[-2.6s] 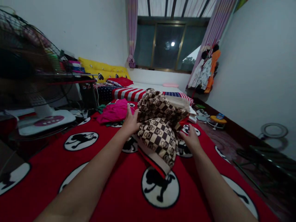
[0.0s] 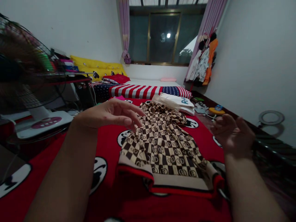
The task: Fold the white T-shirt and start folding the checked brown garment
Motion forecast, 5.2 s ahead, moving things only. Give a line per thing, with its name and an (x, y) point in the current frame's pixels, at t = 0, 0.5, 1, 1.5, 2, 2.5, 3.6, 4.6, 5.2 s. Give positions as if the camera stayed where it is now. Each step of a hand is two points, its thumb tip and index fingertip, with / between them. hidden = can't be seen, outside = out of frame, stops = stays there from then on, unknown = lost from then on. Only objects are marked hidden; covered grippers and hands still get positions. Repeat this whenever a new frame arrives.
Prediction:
brown checked garment: (162, 141) (159, 139) (160, 137) (165, 133) (164, 141) (164, 143) (165, 142) (160, 140) (150, 141)
left hand: (135, 125)/(145, 117) (137, 133)/(134, 133) (133, 136)/(127, 137) (110, 132)/(99, 136) (129, 130)/(127, 133) (155, 129)/(154, 123) (155, 130)/(154, 124) (156, 129)/(155, 122) (132, 121)/(132, 120)
right hand: (238, 117)/(225, 117) (182, 136)/(185, 135) (189, 129)/(189, 133) (219, 132)/(220, 133) (209, 138)/(211, 140) (194, 127)/(196, 129) (209, 125)/(213, 125) (164, 112)/(168, 108) (160, 116)/(162, 118)

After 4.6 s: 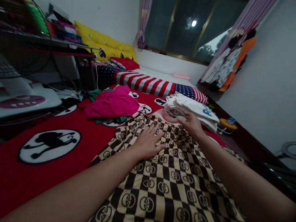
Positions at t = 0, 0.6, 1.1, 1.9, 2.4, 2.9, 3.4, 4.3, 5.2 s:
brown checked garment: (169, 163) (154, 160) (153, 163) (150, 164) (149, 165) (155, 161) (160, 160) stops
left hand: (166, 146)/(164, 134) (134, 126)/(134, 124) (132, 122)/(132, 116) (115, 108)/(116, 105) (120, 109)/(123, 107) (136, 112)/(140, 109) (160, 118)/(157, 117) (156, 114)/(156, 114) (162, 122)/(160, 114)
right hand: (178, 120)/(184, 115) (172, 124)/(174, 127) (173, 124)/(174, 126) (173, 124)/(174, 126) (174, 124)/(175, 125) (191, 119)/(192, 118) (190, 129)/(192, 129) (191, 126)/(193, 126) (185, 126)/(183, 123)

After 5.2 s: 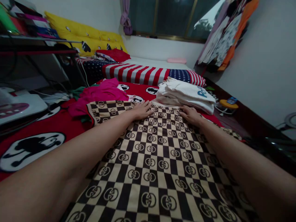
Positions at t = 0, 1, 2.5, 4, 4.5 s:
brown checked garment: (157, 148) (169, 202) outside (168, 155) (159, 156)
left hand: (154, 111)/(152, 103) outside unknown
right hand: (179, 112)/(177, 110) outside unknown

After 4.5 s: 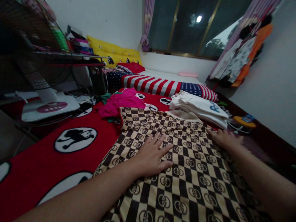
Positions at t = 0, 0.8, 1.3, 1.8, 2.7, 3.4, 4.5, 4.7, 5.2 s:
brown checked garment: (173, 160) (156, 171) (158, 161) (172, 187) (198, 169) (188, 162) stops
left hand: (174, 164)/(174, 145) (128, 151)/(133, 146) (108, 170)/(100, 169) (122, 208)/(119, 194) (182, 150)/(179, 134) (183, 153)/(178, 136) (179, 145)/(173, 131) stops
right hand: (208, 129)/(218, 131) (163, 133)/(163, 131) (113, 125)/(122, 121) (159, 113)/(159, 110) (193, 130)/(193, 128) (161, 115)/(164, 115) (173, 122)/(176, 122) (172, 121)/(174, 121) (178, 119)/(178, 117)

